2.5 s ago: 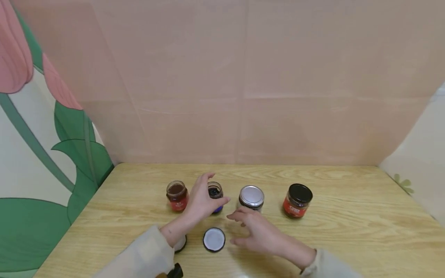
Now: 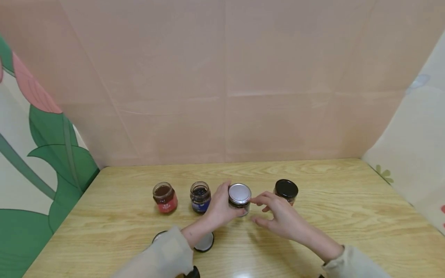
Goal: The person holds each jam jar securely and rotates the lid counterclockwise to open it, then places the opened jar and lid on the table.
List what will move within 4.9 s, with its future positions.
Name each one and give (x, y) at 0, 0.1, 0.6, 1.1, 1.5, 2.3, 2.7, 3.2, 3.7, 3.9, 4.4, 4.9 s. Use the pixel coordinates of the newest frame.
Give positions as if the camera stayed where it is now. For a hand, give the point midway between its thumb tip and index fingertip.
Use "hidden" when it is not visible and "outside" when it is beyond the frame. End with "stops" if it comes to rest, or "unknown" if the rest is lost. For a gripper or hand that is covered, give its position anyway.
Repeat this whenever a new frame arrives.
white-label jam jar: (239, 203) (240, 203) (239, 204) (239, 204) (239, 205) (240, 210) (239, 211) (239, 212) stops
silver jar lid: (239, 193) (240, 193) (240, 193) (240, 193) (241, 194) (248, 199) (248, 200) (248, 202) stops
left hand: (246, 196) (247, 197) (247, 202) (247, 203) (249, 205) (252, 210) (252, 213) (251, 215) stops
right hand: (259, 211) (259, 210) (258, 210) (258, 210) (259, 199) (254, 201) (254, 202) (254, 206) (254, 208) (255, 207) (253, 208) (252, 203)

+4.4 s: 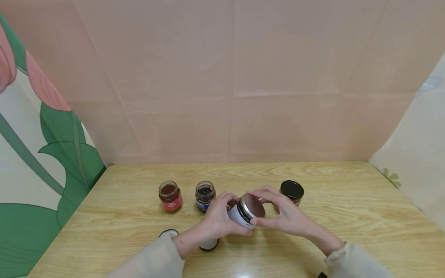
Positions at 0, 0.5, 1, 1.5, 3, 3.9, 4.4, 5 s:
white-label jam jar: (242, 213) (242, 214) (242, 215) (241, 215) (242, 211) (243, 207) (243, 205) (243, 198)
silver jar lid: (252, 206) (252, 205) (251, 205) (251, 205) (263, 200) (272, 200) (273, 202) (280, 199)
left hand: (255, 218) (254, 218) (254, 219) (253, 219) (252, 215) (255, 212) (254, 209) (253, 201)
right hand: (258, 208) (257, 203) (260, 209) (260, 211) (268, 201) (278, 201) (277, 203) (285, 199)

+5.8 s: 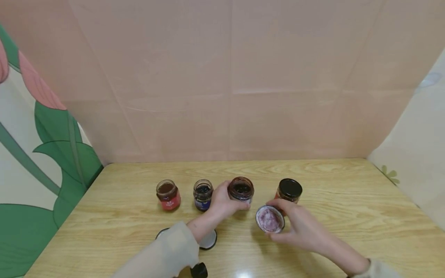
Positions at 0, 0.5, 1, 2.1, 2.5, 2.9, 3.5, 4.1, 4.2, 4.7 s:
silver jar lid: (270, 219) (260, 226) (253, 229) (250, 233) (250, 232) (255, 237) stops
left hand: (251, 194) (251, 196) (251, 197) (250, 199) (251, 198) (251, 193) (258, 186) (269, 183) (273, 184) (289, 189)
right hand: (274, 222) (265, 228) (260, 233) (255, 236) (254, 234) (261, 230) (280, 211) (303, 197) (305, 197) (310, 191)

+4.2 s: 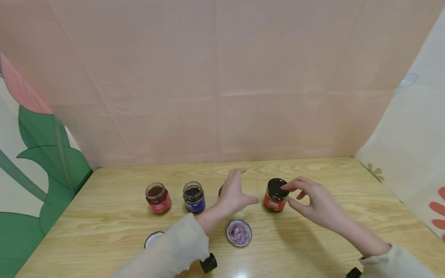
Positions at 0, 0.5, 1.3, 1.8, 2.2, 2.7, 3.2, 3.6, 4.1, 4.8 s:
black jar lid: (278, 187) (278, 187) (278, 187) (278, 188) (278, 188) (279, 190) (288, 189) stops
left hand: (261, 184) (277, 188) (285, 199) (285, 203) (285, 204) (285, 206) stops

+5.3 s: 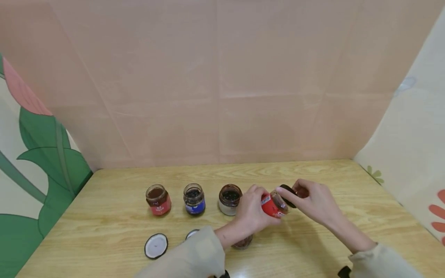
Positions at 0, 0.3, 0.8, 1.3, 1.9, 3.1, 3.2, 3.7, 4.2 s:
red-label jam jar: (275, 203) (275, 204) (274, 202) (276, 198) (275, 197) (271, 196) stops
black jar lid: (289, 195) (289, 195) (290, 189) (295, 187) (300, 196) (295, 221) (294, 221) (292, 222) (286, 228)
left hand: (285, 209) (285, 209) (283, 208) (285, 206) (285, 204) (281, 203) stops
right hand: (295, 194) (295, 195) (294, 189) (301, 187) (306, 196) (300, 223) (299, 221) (299, 223) (293, 230)

